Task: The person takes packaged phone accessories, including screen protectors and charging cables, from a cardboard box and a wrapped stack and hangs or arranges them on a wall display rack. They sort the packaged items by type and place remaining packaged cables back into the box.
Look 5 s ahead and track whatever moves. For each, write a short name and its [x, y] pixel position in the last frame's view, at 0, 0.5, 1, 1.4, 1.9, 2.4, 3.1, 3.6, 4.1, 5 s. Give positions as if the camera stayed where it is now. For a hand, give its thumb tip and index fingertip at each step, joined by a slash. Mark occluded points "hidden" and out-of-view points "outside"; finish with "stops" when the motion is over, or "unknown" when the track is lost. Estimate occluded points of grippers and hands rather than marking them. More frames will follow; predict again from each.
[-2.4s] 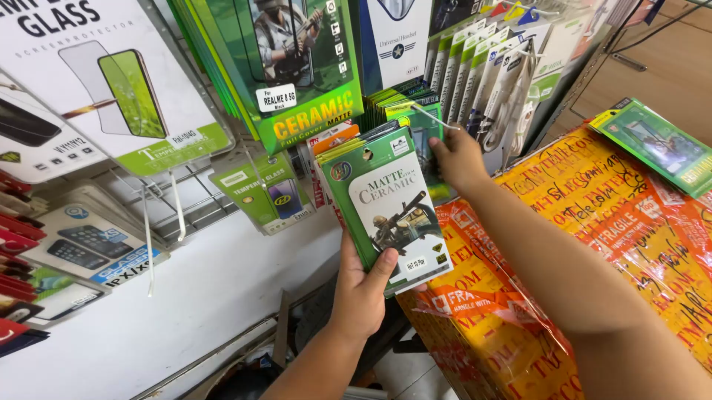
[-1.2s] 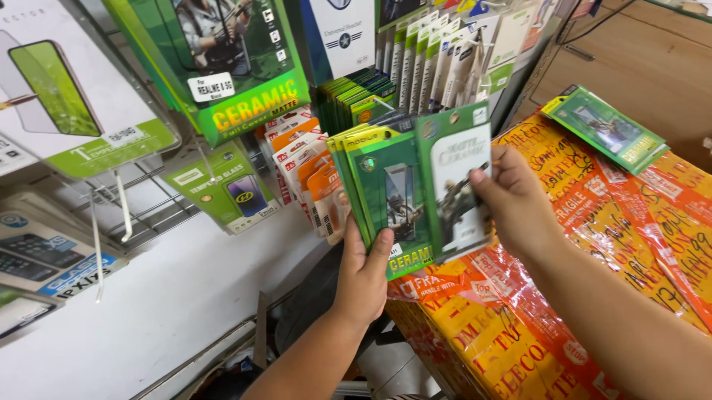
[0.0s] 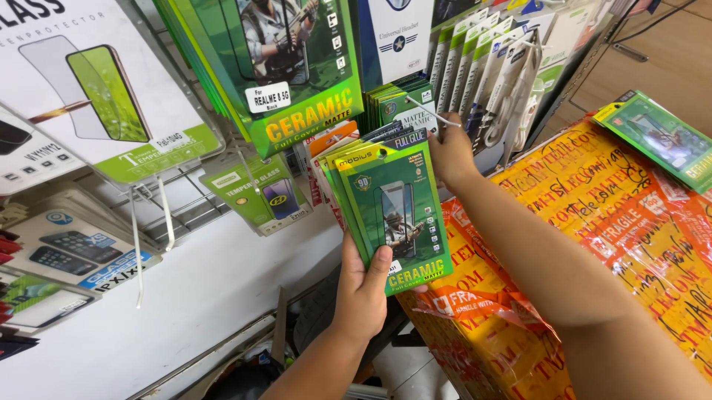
stack of green screen protector packs: [387, 213] [417, 207] [414, 211] [391, 215] [380, 216] [386, 214] [408, 213] [398, 207] [380, 208] [425, 210]
green ceramic screen protector pack: [397, 219] [431, 212] [509, 185] [472, 187] [433, 161] [415, 119] [415, 119] hidden hidden hidden
green ceramic screen protector pack: hidden hidden [430, 212] [405, 217] [390, 220] [399, 216] [474, 202] [480, 174] [448, 171] [422, 118]
green ceramic screen protector pack: hidden hidden hidden hidden hidden hidden [412, 216] [401, 208] [383, 210] [427, 211]
left hand: [385, 248]/[374, 211] [415, 243]/[403, 205] [414, 244]/[396, 206] [391, 252]/[370, 211] [376, 254]/[364, 216] [387, 249]/[371, 209] [422, 247]/[408, 208] [400, 242]/[381, 202] [381, 242]/[368, 205] [423, 243]/[413, 214]
right hand: [425, 133]/[435, 120] [484, 183]/[486, 173] [510, 176]/[508, 161] [481, 174]/[482, 156] [444, 152]/[449, 140] [473, 134]/[483, 136] [491, 194]/[488, 180] [498, 160]/[491, 154] [463, 158]/[461, 152] [466, 215]/[472, 208]

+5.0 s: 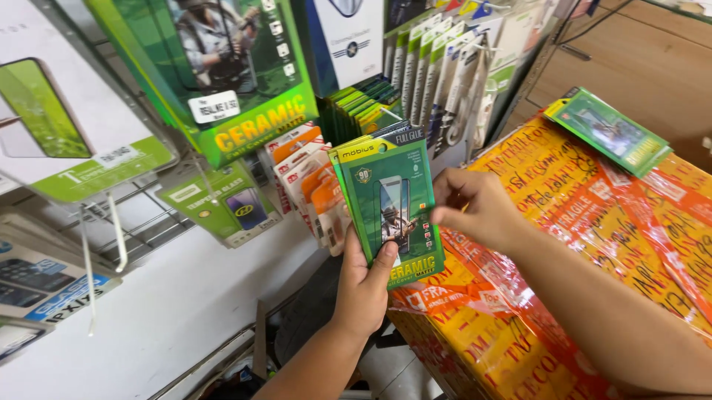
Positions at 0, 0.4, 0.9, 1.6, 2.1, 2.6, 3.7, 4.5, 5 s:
stack of green screen protector packs: [392, 211] [407, 208] [371, 208] [372, 204] [395, 206] [381, 216] [369, 204] [429, 201] [379, 199]
green ceramic screen protector pack: [394, 212] [427, 210] [469, 171] [405, 142] [377, 120] hidden hidden hidden hidden
green ceramic screen protector pack: hidden [379, 201] [375, 211] [374, 205] [398, 209] [426, 220] [417, 149] [401, 111] hidden
green ceramic screen protector pack: hidden hidden hidden hidden hidden hidden [389, 200] [471, 203] [471, 175]
green ceramic screen protector pack: hidden hidden hidden hidden hidden hidden [334, 202] [396, 197] [379, 200]
left hand: [393, 244]/[380, 216] [405, 245]/[396, 206] [377, 249]/[357, 207] [372, 241]/[361, 205] [395, 243]/[384, 209] [398, 254]/[384, 211] [370, 240]/[353, 206] [429, 239]/[418, 203] [384, 235]/[372, 203]
right hand: [432, 213]/[439, 205] [443, 218]/[446, 214] [494, 161]/[487, 163] [414, 141]/[417, 146] [446, 149]/[449, 141] [440, 192]/[450, 168] [419, 126]/[411, 121] [474, 192]/[476, 186] [482, 154]/[478, 152]

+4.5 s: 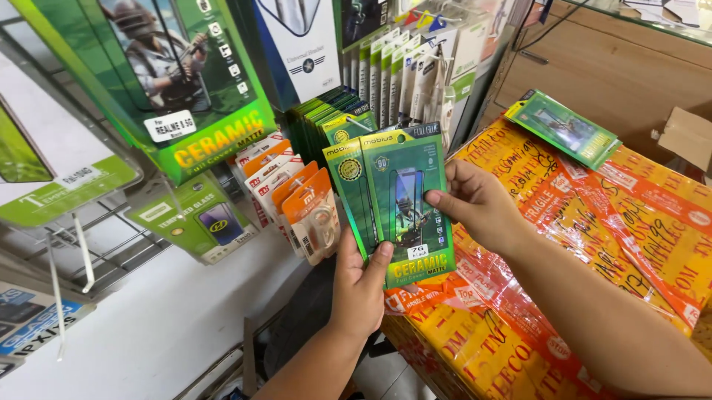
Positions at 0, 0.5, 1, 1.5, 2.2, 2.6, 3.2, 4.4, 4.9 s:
stack of green screen protector packs: [387, 208] [339, 210] [328, 226] [355, 232] hidden hidden hidden hidden hidden
stack of assorted screen protector packs: [563, 128] [563, 128] [563, 128] [563, 128] [563, 128] [563, 128] [563, 128] [538, 115] [541, 148]
green ceramic screen protector pack: [409, 206] [421, 180] [371, 166] [345, 152] [345, 152] hidden hidden hidden hidden
green ceramic screen protector pack: [354, 206] [336, 210] [320, 227] [348, 233] [384, 187] [368, 170] [363, 155] stops
left hand: [389, 244]/[377, 211] [346, 244]/[334, 213] [333, 258]/[327, 232] [353, 267]/[352, 241] [407, 237]/[360, 191] [403, 234]/[355, 194] [497, 194]/[464, 165] [529, 109]/[517, 103] [529, 165]/[504, 133]
right hand: [431, 196]/[433, 191] [440, 160]/[437, 158] [386, 150]/[391, 150] [407, 139]/[407, 151] [401, 150]/[395, 150] [382, 136]/[377, 133] [499, 110]/[504, 111] [528, 134]/[562, 120] [521, 176]/[541, 148]

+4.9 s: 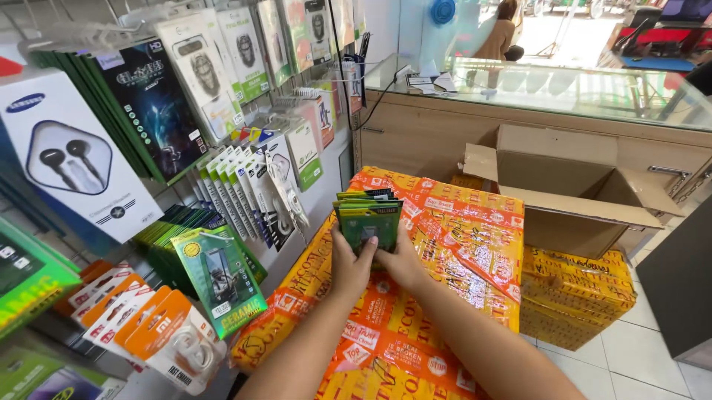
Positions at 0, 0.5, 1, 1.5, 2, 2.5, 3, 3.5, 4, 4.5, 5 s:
stack of assorted screen protector packs: [369, 223] [370, 218] [375, 219] [311, 256] outside outside outside outside outside outside outside
green ceramic screen protector pack: [369, 229] [370, 223] [377, 223] [324, 254] [186, 398] outside [146, 388] [210, 346] [259, 306] [229, 294] hidden
white and green matte ceramic pack: hidden hidden hidden hidden hidden hidden hidden outside outside outside [159, 381]
left hand: [372, 237]/[343, 216] [373, 243]/[355, 226] [377, 241]/[358, 232] [318, 288]/[318, 262] outside/[185, 395] outside outside/[155, 390] outside/[139, 398] outside outside outside/[149, 398]
right hand: [372, 247]/[379, 218] [373, 246]/[384, 225] [377, 244]/[390, 217] [329, 278]/[335, 239] [201, 300]/[214, 291] [146, 293]/[183, 256] [201, 291]/[200, 287] [228, 321]/[226, 317] [265, 284]/[265, 280] [236, 275]/[242, 273] [176, 371]/[202, 343]

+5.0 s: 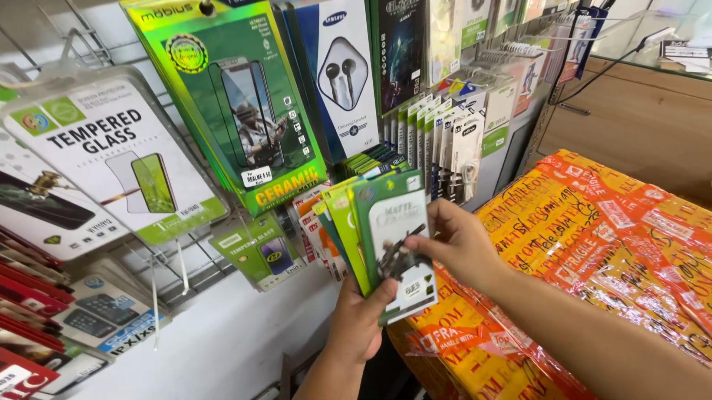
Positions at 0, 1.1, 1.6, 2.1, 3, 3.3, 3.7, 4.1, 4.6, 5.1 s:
stack of assorted screen protector packs: [367, 244] [369, 249] [363, 251] [374, 253] [372, 251] [367, 255] [371, 256] [371, 254] [398, 254] [389, 243]
white and green matte ceramic pack: [397, 247] [445, 222] [442, 227] [410, 187] hidden hidden hidden hidden hidden hidden
green ceramic screen protector pack: hidden [385, 251] [378, 251] [387, 254] [455, 213] [459, 225] [436, 216] [407, 201] hidden hidden
lime green matte ceramic pack: hidden [333, 241] [326, 245] [337, 246] [379, 252] [372, 257] [376, 258] [376, 255] [402, 254] [455, 210]
left hand: [396, 284]/[390, 255] [368, 276]/[374, 256] [361, 276]/[371, 260] [371, 278]/[375, 257] [380, 274]/[385, 254] [370, 279]/[376, 261] [371, 279]/[377, 260] [372, 278]/[377, 257] [402, 278]/[406, 258] [394, 266]/[399, 246]
right hand: [407, 245]/[427, 233] [451, 209]/[444, 207] [443, 211]/[434, 210] [400, 191]/[397, 184] [476, 200]/[469, 195] [471, 209]/[466, 203] [443, 200]/[446, 195] [411, 199]/[417, 197] [437, 244]/[441, 237] [468, 206]/[461, 203]

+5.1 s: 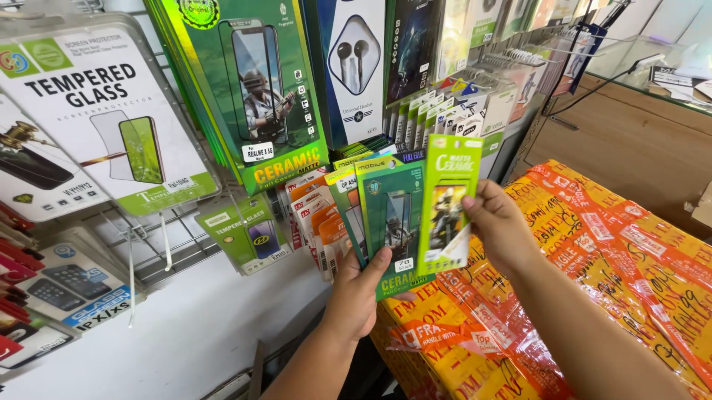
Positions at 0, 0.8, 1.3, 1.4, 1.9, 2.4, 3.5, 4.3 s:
lime green matte ceramic pack: [449, 203] [444, 208] [404, 182] [405, 183] hidden hidden hidden hidden
green ceramic screen protector pack: [396, 227] [382, 228] [383, 231] [384, 229] [421, 229] [455, 200] [421, 190] hidden
holographic teal ceramic matte pack: [352, 217] [333, 221] [335, 220] [336, 220] [375, 213] [376, 233] [397, 232] [429, 226]
left hand: [386, 250]/[393, 232] [371, 253]/[380, 238] [373, 251]/[378, 235] [373, 249]/[379, 233] [405, 252]/[410, 237] [375, 253]/[384, 235] [398, 254]/[404, 240] [398, 248]/[408, 234]
right hand: [463, 200]/[456, 197] [452, 197]/[450, 199] [402, 187]/[403, 187] [407, 188]/[412, 182] [434, 214]/[431, 208] [459, 185]/[455, 185] [451, 175]/[446, 187] [455, 210]/[449, 202]

